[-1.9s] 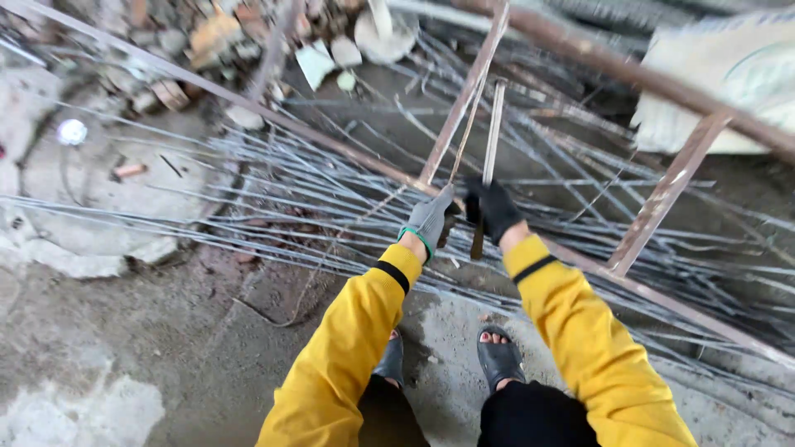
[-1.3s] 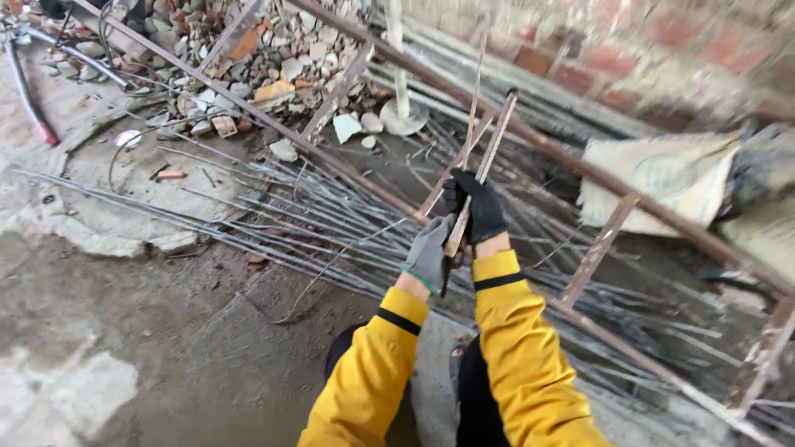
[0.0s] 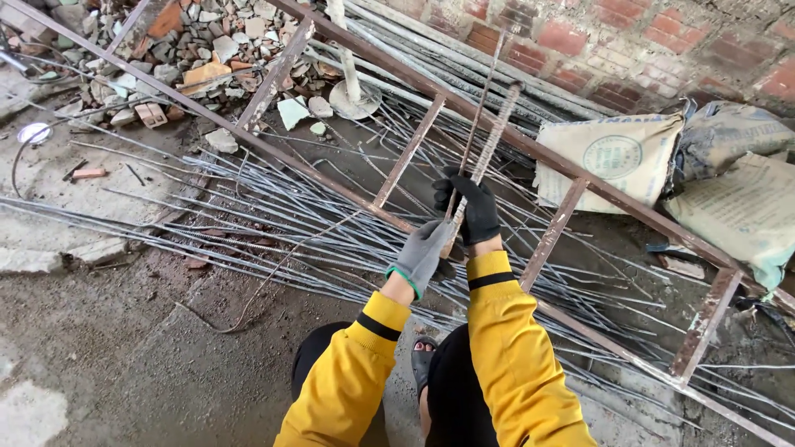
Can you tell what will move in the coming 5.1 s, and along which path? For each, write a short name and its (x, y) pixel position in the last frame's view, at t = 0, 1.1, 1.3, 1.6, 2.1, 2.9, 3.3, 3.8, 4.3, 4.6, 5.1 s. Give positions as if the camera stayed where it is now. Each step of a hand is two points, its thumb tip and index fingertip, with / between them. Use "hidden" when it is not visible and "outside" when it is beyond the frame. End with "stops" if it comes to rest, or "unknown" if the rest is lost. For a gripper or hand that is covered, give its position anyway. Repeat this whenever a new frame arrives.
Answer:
short thick ribbed rebar tool: (481, 169) (458, 159) (454, 170) (442, 196) (452, 178) (492, 174) (483, 189) (468, 178) (451, 163) (459, 160) (481, 149)
thin straight metal rod: (473, 130) (367, 158) (332, 153) (363, 172) (437, 165) (473, 168) (466, 191) (459, 184) (440, 142) (452, 140) (471, 141)
thin bent rusty rod with hooked end: (281, 263) (281, 263) (281, 263) (281, 263) (281, 263) (281, 263) (291, 259) (310, 317) (350, 124) (428, 143) (465, 139)
left hand: (452, 222)/(454, 222) (367, 188)/(376, 203) (340, 182)/(355, 181) (371, 198)/(381, 203) (431, 213)/(427, 217) (270, 246)/(264, 258) (259, 299)/(254, 303) (280, 366)/(280, 378) (363, 138)/(358, 123) (411, 178)/(415, 172) (454, 185)/(451, 179)
right hand: (452, 177)/(447, 171) (428, 181)/(423, 170) (447, 177)/(425, 172) (426, 193)/(410, 187) (432, 180)/(431, 179) (473, 182)/(471, 192) (462, 201)/(466, 205) (455, 173)/(453, 187) (424, 162)/(422, 162) (436, 159)/(437, 156) (453, 152)/(454, 150)

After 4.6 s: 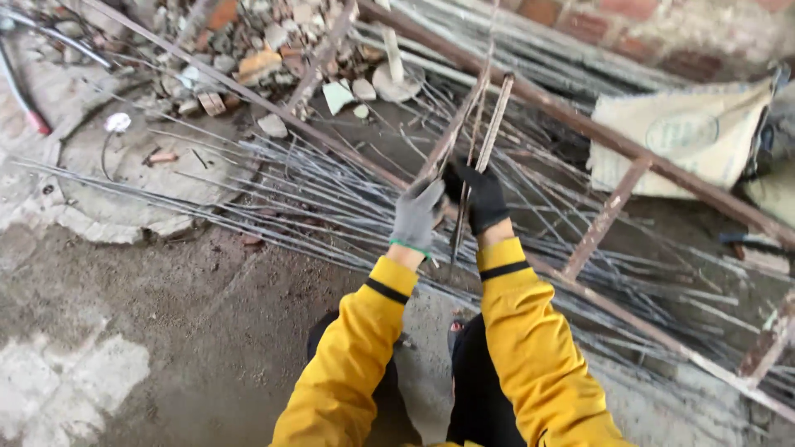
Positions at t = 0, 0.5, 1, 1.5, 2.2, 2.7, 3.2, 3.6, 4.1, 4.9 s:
short thick ribbed rebar tool: (482, 164) (505, 153) (504, 150) (501, 155) (504, 154) (506, 145) (507, 144) (505, 146) (473, 148) (415, 183)
thin straight metal rod: (473, 143) (494, 144) (492, 145) (486, 148) (489, 149) (486, 151) (486, 151) (486, 150) (466, 148) (456, 170)
thin bent rusty rod with hooked end: (450, 147) (486, 143) (469, 135) (471, 135) (471, 137) (469, 135) (471, 132) (472, 131) (455, 115) (378, 150)
left hand: (431, 184)/(436, 177) (473, 193)/(471, 186) (463, 190)/(461, 197) (475, 197)/(474, 203) (479, 205)/(473, 208) (480, 205)/(475, 208) (484, 205)/(478, 208) (471, 200)/(467, 206) (455, 198)/(459, 205) (378, 178)/(391, 188)
right hand: (456, 164)/(458, 160) (474, 157)/(476, 154) (475, 149)/(476, 142) (469, 155)/(470, 146) (467, 160)/(472, 150) (466, 158)/(472, 144) (467, 156)/(475, 144) (469, 155)/(473, 145) (450, 164)/(454, 152) (447, 158)/(453, 169)

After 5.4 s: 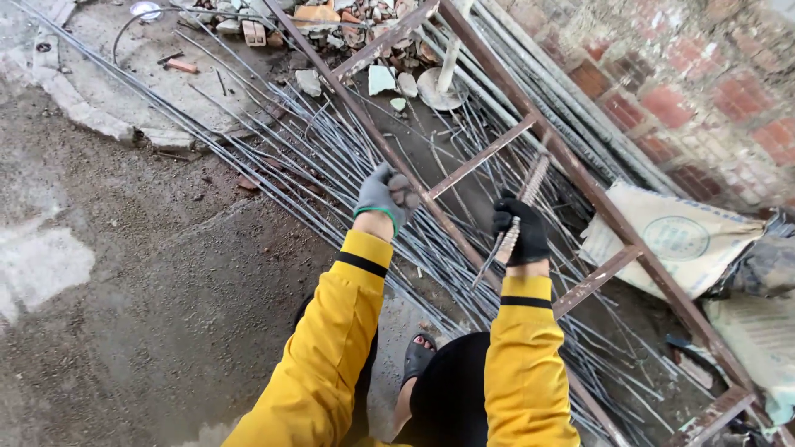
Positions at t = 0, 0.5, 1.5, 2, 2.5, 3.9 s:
short thick ribbed rebar tool: (523, 209) (482, 189) (534, 206) (507, 240) (469, 202) (469, 202)
thin straight metal rod: (512, 221) (480, 198) (532, 192) (490, 252) hidden (492, 210)
thin bent rusty rod with hooked end: (404, 174) (463, 145) (446, 155) (491, 123) (514, 110) (591, 163)
left hand: (394, 169)/(390, 180) (454, 193)/(445, 204) (430, 180)/(427, 188) (446, 165)/(441, 191) (478, 188)/(470, 201) (598, 341)/(565, 320)
right hand: (499, 201)/(503, 194) (481, 213)/(479, 215) (520, 196)/(517, 204) (487, 201)/(496, 210) (522, 154)/(503, 146) (592, 166)/(563, 181)

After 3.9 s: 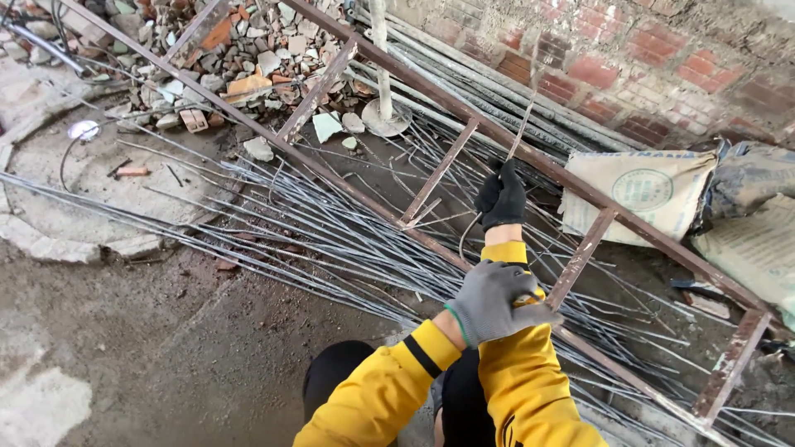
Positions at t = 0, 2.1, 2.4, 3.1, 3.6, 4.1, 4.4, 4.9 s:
thin straight metal rod: (445, 219) (445, 219) (445, 219) (445, 219) (445, 219) (482, 209) (485, 212) (490, 218)
thin bent rusty rod with hooked end: (512, 151) (518, 169) (491, 164) (456, 200) (415, 225) (421, 240) (434, 220) (429, 218)
left hand: (555, 314)/(524, 303) (526, 266)/(494, 287) (383, 194)/(424, 219) (435, 269)/(427, 255) (426, 294)/(414, 300) (416, 312)/(404, 318) (434, 315)/(414, 322) (433, 303)/(426, 305)
right hand: (514, 154)/(493, 174) (510, 171)/(505, 169) (496, 166)/(481, 164) (449, 214)/(447, 213) (431, 239)/(434, 243) (422, 245)/(433, 240) (442, 246)/(449, 239) (427, 234)/(438, 232)

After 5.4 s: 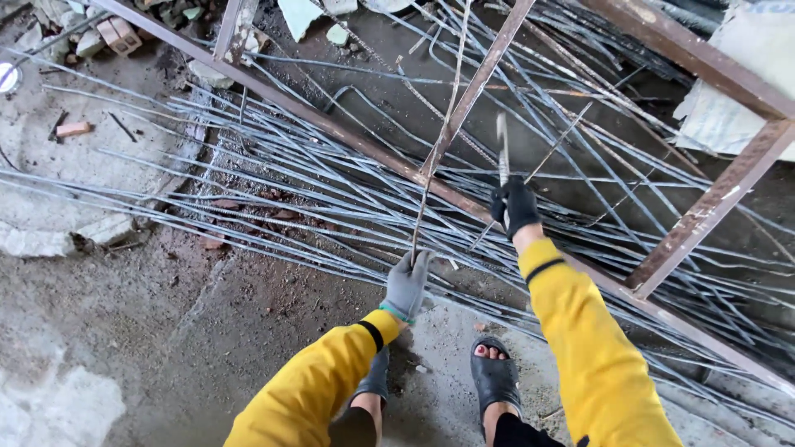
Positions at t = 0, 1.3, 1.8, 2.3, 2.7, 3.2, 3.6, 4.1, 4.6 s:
short thick ribbed rebar tool: (504, 171) (477, 118) (469, 112) (497, 127) (479, 185) (467, 212) (473, 219) (456, 230) (548, 65)
thin bent rusty rod with hooked end: (440, 139) (427, 122) (438, 124) (433, 144) (425, 178) (440, 176) (453, 165) (454, 162) (454, 107)
left hand: (429, 254)/(433, 253) (426, 208)/(420, 219) (422, 206)/(414, 205) (415, 212)/(416, 216) (383, 225)/(375, 226) (409, 225)/(401, 224) (419, 225)/(415, 229) (420, 197)/(426, 213) (441, 150)/(444, 160)
right hand: (500, 189)/(499, 190) (497, 148)/(513, 155) (497, 144)/(515, 152) (517, 154)/(532, 166) (506, 203)/(520, 210) (488, 218)/(504, 218) (495, 234)/(509, 235) (455, 207)/(462, 202) (544, 88)/(523, 121)

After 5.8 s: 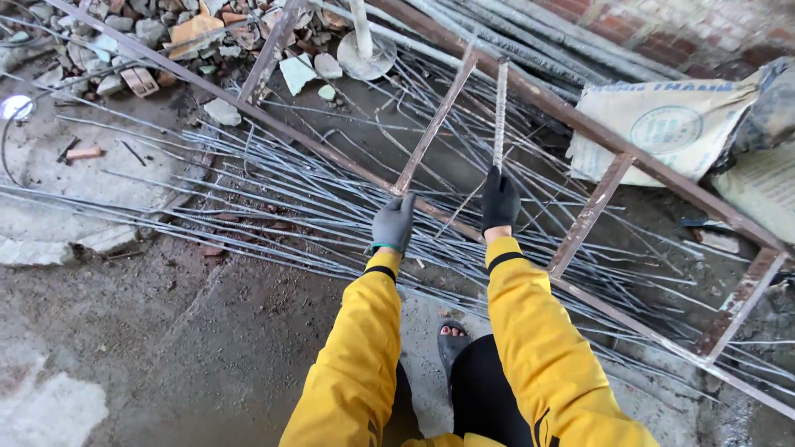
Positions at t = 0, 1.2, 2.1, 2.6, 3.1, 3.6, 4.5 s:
short thick ribbed rebar tool: (499, 134) (436, 179) (445, 185) (479, 153) (485, 151) (463, 161) (467, 144)
thin bent rusty rod with hooked end: (425, 151) (438, 147) (418, 166) (439, 164) (429, 161) (453, 176) (464, 141)
left hand: (413, 194)/(410, 204) (410, 180)/(412, 195) (420, 189)/(414, 198) (414, 187)/(424, 191) (401, 199)/(403, 214) (436, 217)/(443, 217) (452, 187)/(454, 198)
right hand: (494, 169)/(490, 187) (449, 200)/(457, 207) (453, 219)/(458, 209) (473, 185)/(473, 203) (477, 184)/(483, 197) (442, 186)/(458, 189) (440, 157)/(442, 166)

